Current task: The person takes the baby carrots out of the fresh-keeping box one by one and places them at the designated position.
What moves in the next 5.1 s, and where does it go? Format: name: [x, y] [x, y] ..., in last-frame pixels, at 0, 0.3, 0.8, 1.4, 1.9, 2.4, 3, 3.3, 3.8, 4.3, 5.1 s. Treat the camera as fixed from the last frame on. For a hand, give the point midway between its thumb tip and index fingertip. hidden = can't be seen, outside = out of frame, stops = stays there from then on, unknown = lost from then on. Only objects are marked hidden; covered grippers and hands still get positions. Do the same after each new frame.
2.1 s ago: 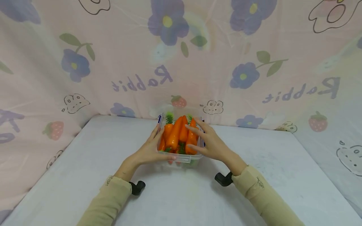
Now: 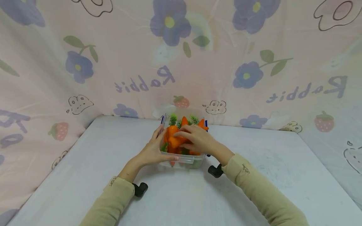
orange carrot with green top: [179, 141] [185, 135] [197, 130] [212, 129] [217, 131] [222, 133] [220, 137] [217, 140] [221, 140] [220, 140] [222, 135]
right hand: [178, 143] [184, 139] [194, 133] [208, 127] [218, 128] [225, 132] [223, 135] [221, 134] [224, 134] [216, 128] [195, 143]

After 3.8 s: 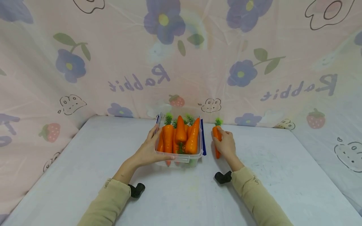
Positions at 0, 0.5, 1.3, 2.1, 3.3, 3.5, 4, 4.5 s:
orange carrot with green top: [193, 138] [193, 138] [193, 138] [192, 140] [194, 142] [197, 143] [206, 139] [215, 135]
right hand: [219, 133] [212, 127] [191, 142] [185, 148] [191, 146] [193, 146] [202, 141] [212, 135]

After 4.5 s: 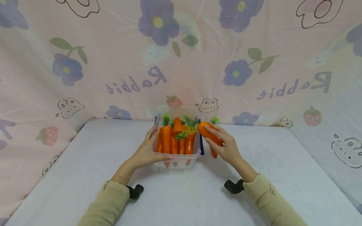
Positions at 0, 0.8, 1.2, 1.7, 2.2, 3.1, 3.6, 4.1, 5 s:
orange carrot with green top: [210, 134] [223, 129] [227, 130] [227, 132] [226, 136] stops
right hand: [209, 134] [223, 127] [228, 125] [230, 126] [228, 131] [222, 124] [210, 119] [198, 120] [176, 127]

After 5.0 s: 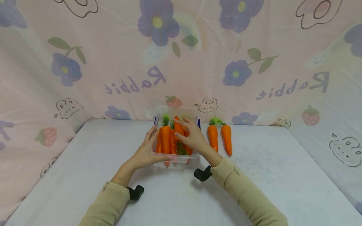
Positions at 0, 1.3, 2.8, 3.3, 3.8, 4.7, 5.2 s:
orange carrot with green top: [178, 129] [178, 130] [184, 130] [183, 133] [182, 132] [202, 132] [218, 131]
right hand: [176, 127] [175, 138] [196, 129] [197, 134] [188, 136] [216, 129] [234, 130]

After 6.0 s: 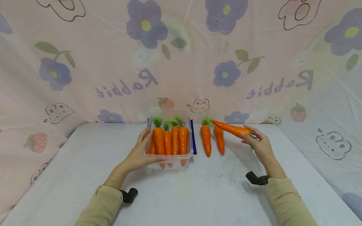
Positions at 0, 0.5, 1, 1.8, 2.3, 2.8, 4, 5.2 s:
orange carrot with green top: [234, 130] [241, 133] [247, 136] [240, 140] [236, 141] [231, 141] [229, 137] [228, 137]
right hand: [245, 130] [255, 131] [264, 128] [253, 124] [244, 124] [234, 130] [231, 122] [202, 117]

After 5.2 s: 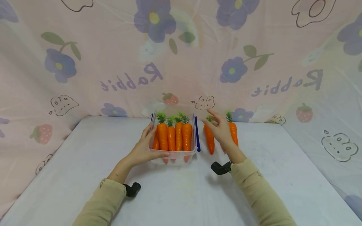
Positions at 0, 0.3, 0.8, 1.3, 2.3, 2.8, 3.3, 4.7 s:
orange carrot with green top: [187, 136] [187, 136] [187, 136] [187, 136] [187, 130] [181, 129] [179, 123] [206, 122]
right hand: [207, 114] [199, 114] [186, 117] [177, 123] [179, 134] [178, 132] [176, 123] [203, 121]

